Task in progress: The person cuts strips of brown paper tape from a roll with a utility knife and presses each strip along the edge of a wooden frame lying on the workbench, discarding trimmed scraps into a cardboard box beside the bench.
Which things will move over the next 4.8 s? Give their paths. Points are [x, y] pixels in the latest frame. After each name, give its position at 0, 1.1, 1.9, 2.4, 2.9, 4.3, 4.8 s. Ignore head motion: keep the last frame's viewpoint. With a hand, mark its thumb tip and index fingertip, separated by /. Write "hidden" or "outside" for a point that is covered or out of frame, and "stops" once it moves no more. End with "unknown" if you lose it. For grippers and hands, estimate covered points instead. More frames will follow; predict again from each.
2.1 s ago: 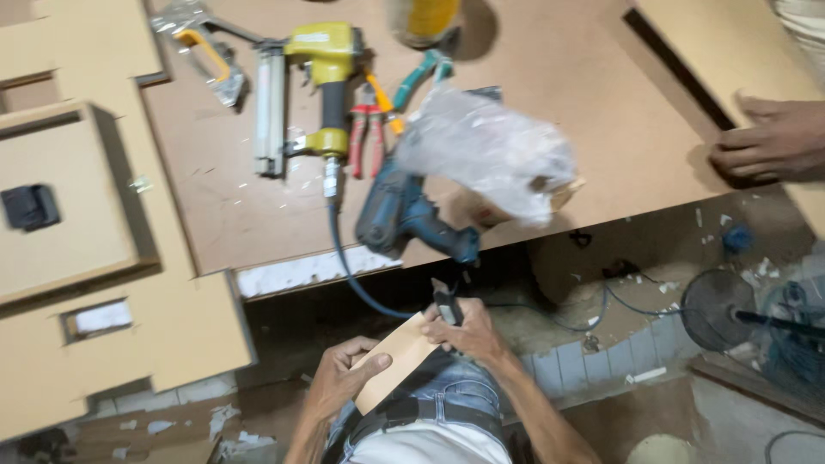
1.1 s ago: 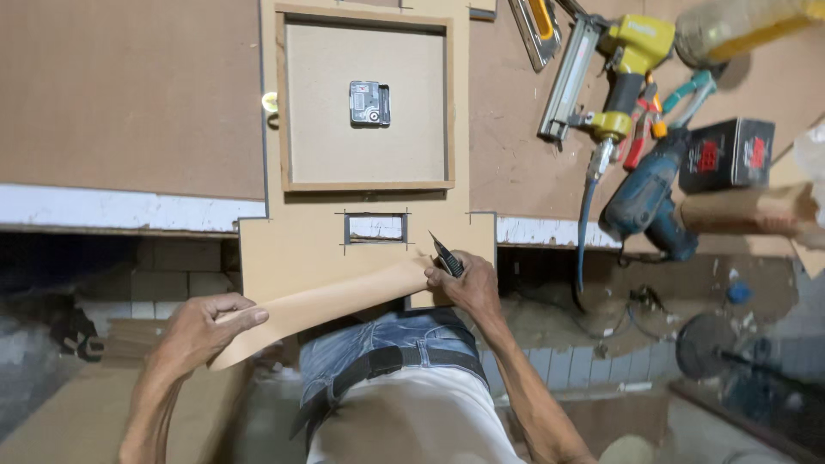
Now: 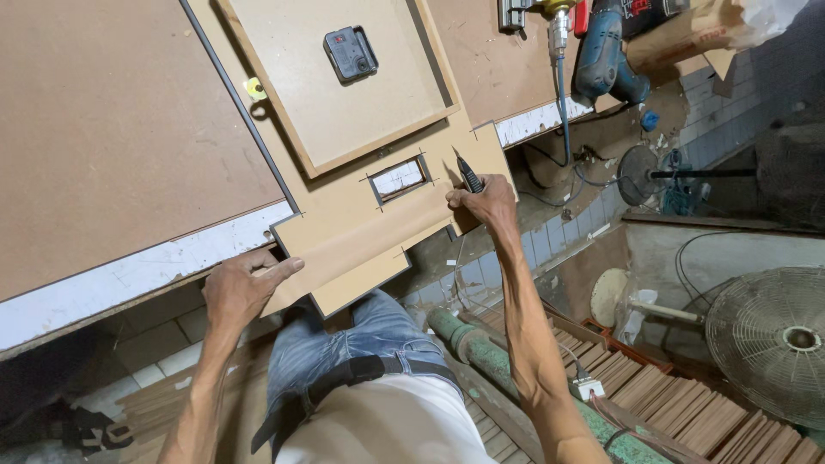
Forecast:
roll of brown paper tape: [271, 296] [282, 292] [281, 285] [226, 311] [201, 332] hidden hidden
black utility knife: [469, 178] [325, 293] [413, 216] [310, 12] hidden hidden hidden
brown paper tape strip: [371, 241] [389, 227] [358, 245] [110, 7] hidden hidden hidden
left hand: [301, 266]/[280, 278] [310, 258]/[299, 260] [299, 252]/[289, 255] [218, 276]/[223, 285] [185, 305]/[195, 304] unknown
right hand: [451, 194]/[451, 195] [327, 300]/[315, 251] [417, 231]/[421, 213] [274, 48]/[267, 25] unknown

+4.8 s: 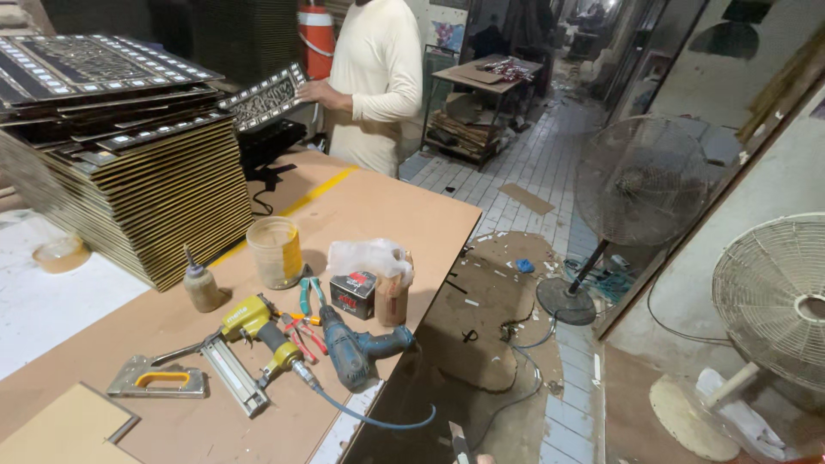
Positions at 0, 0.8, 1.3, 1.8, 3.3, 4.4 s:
roll of brown paper tape: hidden [464, 417] [451, 384] [426, 335] [435, 349] [430, 328]
black utility knife: hidden [572, 309] [503, 310] [436, 265] [427, 286] [426, 283]

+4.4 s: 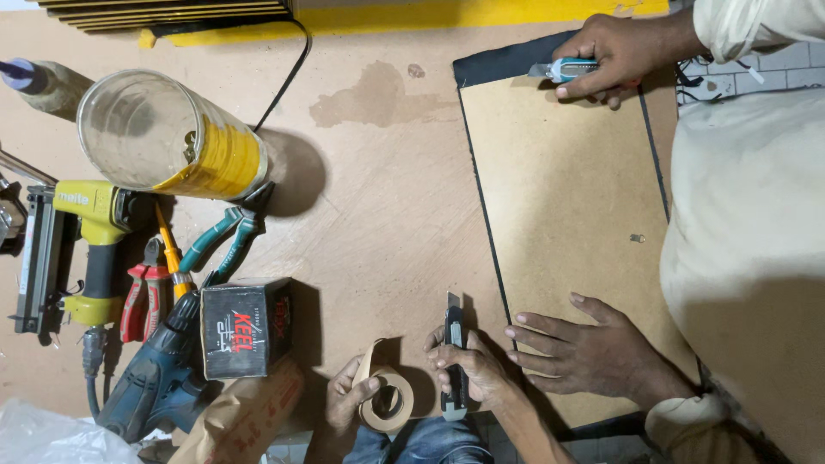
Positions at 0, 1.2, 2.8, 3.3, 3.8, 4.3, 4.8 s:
roll of brown paper tape: [384, 398] [397, 432] outside outside outside outside outside
black utility knife: [454, 358] [493, 345] hidden outside outside outside outside
left hand: [374, 379]/[382, 362] [398, 433]/[398, 383] outside outside outside outside outside
right hand: [436, 358]/[432, 346] [472, 346]/[475, 332] outside outside outside outside outside/[40, 458]

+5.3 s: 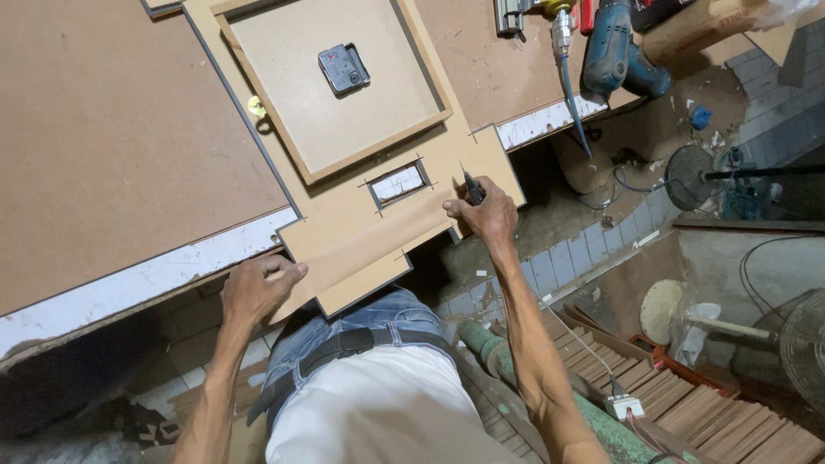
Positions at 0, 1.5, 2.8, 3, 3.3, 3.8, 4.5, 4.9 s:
roll of brown paper tape: [284, 299] [304, 292] [259, 313] [256, 318] [271, 302] [327, 304] [281, 298] [283, 297]
black utility knife: [473, 191] [336, 307] outside hidden [313, 234] [380, 273] [468, 185] [470, 189]
left hand: [306, 271]/[295, 276] [322, 261]/[314, 265] [262, 281]/[265, 283] [257, 286]/[262, 289] [269, 276]/[275, 275] [341, 276]/[332, 274] [309, 266]/[299, 273] [307, 268]/[296, 272]
right hand: [443, 200]/[462, 190] [346, 316]/[333, 275] unknown

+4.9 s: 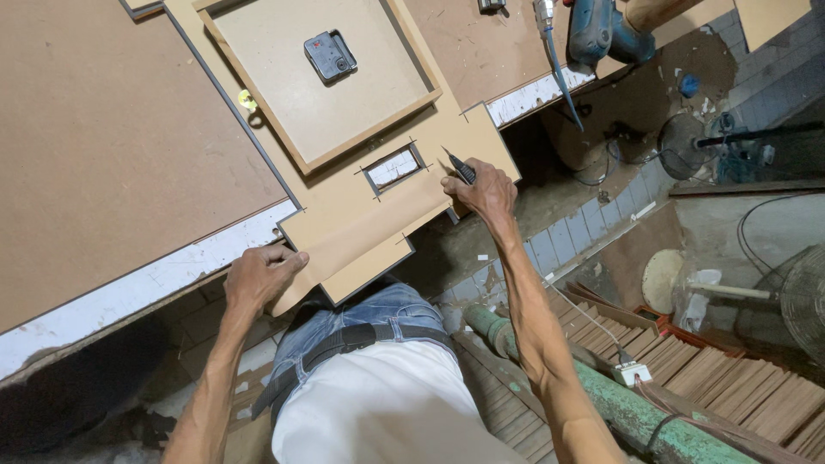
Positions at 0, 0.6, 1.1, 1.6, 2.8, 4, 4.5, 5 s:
roll of brown paper tape: [286, 291] [295, 288] [303, 284] [300, 284] [231, 333] [294, 306] [288, 294] [304, 287]
black utility knife: [463, 170] [384, 237] [331, 277] [389, 235] hidden [465, 176] [467, 168] [344, 273]
brown paper tape strip: [376, 226] [387, 215] [391, 216] [384, 216] hidden hidden hidden hidden
left hand: [307, 261]/[297, 267] [312, 255]/[305, 259] [317, 253]/[310, 255] [318, 253]/[312, 256] [212, 302]/[225, 303] [314, 272]/[304, 280] [309, 265]/[297, 273] [318, 258]/[309, 261]
right hand: [439, 179]/[456, 177] [385, 246]/[379, 217] [328, 281]/[315, 247] [382, 255]/[384, 201] unknown

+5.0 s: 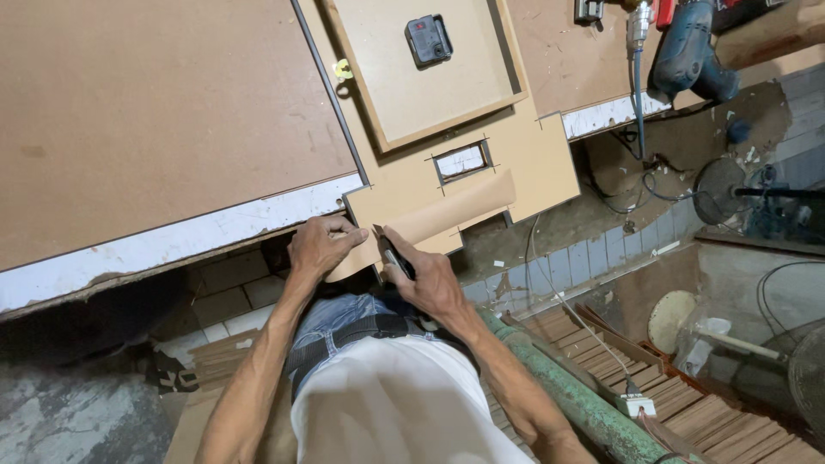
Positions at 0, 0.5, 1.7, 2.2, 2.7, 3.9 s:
roll of brown paper tape: [346, 260] [356, 258] [276, 283] [334, 261] [340, 278] [346, 258]
black utility knife: [393, 255] [393, 282] hidden [378, 229] [512, 205] [385, 256]
brown paper tape strip: hidden hidden hidden hidden [425, 237] [444, 207]
left hand: [365, 235]/[354, 236] [373, 233]/[363, 235] [276, 244]/[280, 249] [338, 235]/[341, 229] [366, 254]/[355, 255] [366, 231]/[354, 236]
right hand: [392, 265]/[393, 224] [397, 291]/[389, 250] unknown

